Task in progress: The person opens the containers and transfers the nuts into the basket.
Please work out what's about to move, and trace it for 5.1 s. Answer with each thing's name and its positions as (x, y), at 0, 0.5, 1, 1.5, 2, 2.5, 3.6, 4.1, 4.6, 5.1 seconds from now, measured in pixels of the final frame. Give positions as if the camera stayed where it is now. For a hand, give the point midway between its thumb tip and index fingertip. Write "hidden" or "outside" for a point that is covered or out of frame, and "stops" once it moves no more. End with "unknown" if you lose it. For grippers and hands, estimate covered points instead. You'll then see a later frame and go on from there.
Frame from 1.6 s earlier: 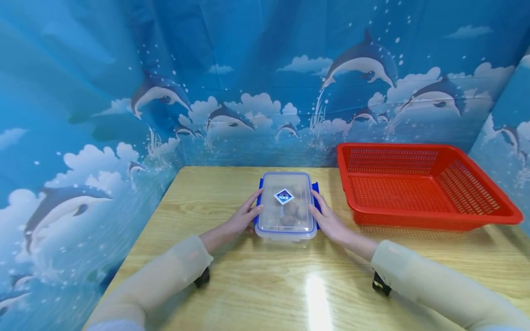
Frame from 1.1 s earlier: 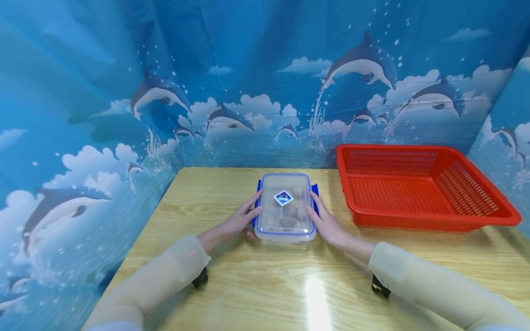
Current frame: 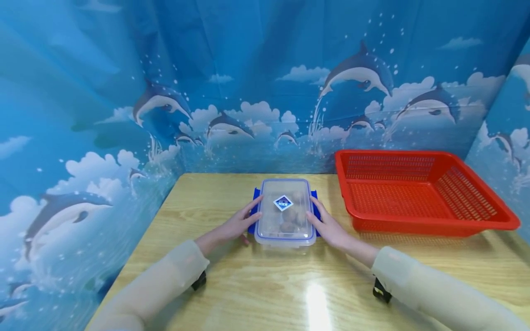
clear plastic lid with blue seal: (285, 210) (285, 210) (285, 210) (285, 210) (286, 209) (285, 210) (285, 206) (284, 204) (281, 199) (280, 187)
left hand: (261, 204) (262, 204) (261, 204) (260, 205) (262, 206) (262, 206) (262, 204) (260, 203) (256, 199) (253, 187)
right hand: (308, 204) (309, 204) (309, 205) (309, 205) (308, 206) (308, 206) (309, 203) (309, 201) (306, 195) (306, 182)

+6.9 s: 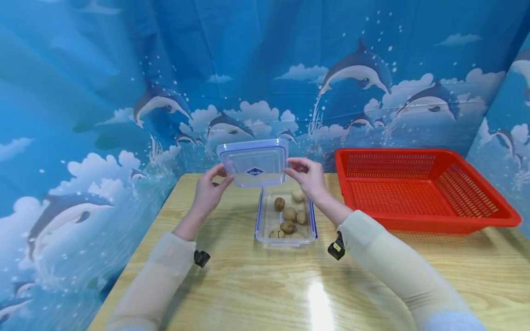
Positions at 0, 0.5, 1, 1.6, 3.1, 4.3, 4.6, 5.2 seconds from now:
clear plastic lid with blue seal: (255, 165) (253, 169) (248, 174) (253, 180) (213, 199) (199, 225) (200, 228) (200, 230)
left hand: (231, 170) (229, 176) (225, 175) (224, 177) (186, 196) (176, 223) (177, 228) (179, 230)
right hand: (285, 164) (285, 167) (282, 167) (282, 174) (235, 201) (221, 225) (222, 228) (222, 230)

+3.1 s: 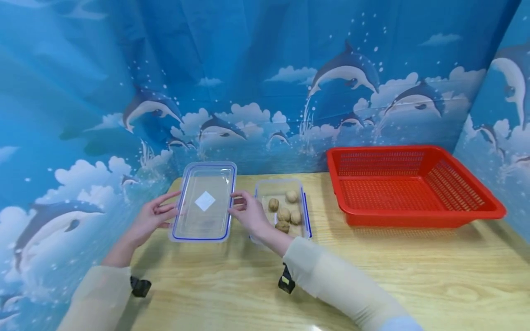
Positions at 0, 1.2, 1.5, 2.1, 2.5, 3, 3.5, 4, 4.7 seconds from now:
clear plastic lid with blue seal: (205, 201) (192, 228) (193, 231) stops
left hand: (179, 200) (169, 227) (171, 232) (172, 235) (170, 234) (166, 214) (191, 200) (220, 186) (250, 198)
right hand: (228, 203) (215, 228) (216, 230) (216, 233) (211, 231) (211, 219) (243, 201) (275, 190) (280, 206)

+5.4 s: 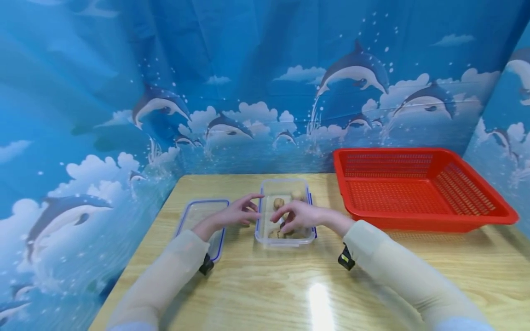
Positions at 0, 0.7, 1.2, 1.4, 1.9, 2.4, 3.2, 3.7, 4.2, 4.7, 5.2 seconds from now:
walnut with dark crack: (276, 235) (276, 235) (276, 235) (276, 235) (278, 229) (286, 216) (335, 185) (365, 176) (371, 187) (368, 198) (368, 201)
right hand: (276, 227) (275, 234) (274, 236) (274, 237) (276, 229) (285, 216) (335, 187) (364, 179) (370, 188) (368, 199) (367, 202)

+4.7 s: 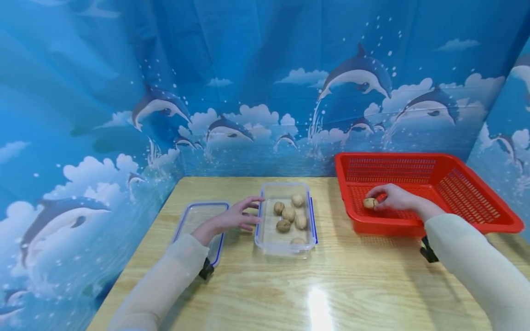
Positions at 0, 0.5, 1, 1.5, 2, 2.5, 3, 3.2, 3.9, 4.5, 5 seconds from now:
pale walnut: (297, 241) (297, 241) (297, 241) (297, 241) (297, 241) (297, 241) (297, 241) (297, 241) (291, 238) (292, 234) (295, 222)
right hand: (370, 204) (369, 207) (364, 189) (333, 190) (309, 206) (294, 219) (293, 236) (294, 240) (291, 241) (289, 237) (291, 226)

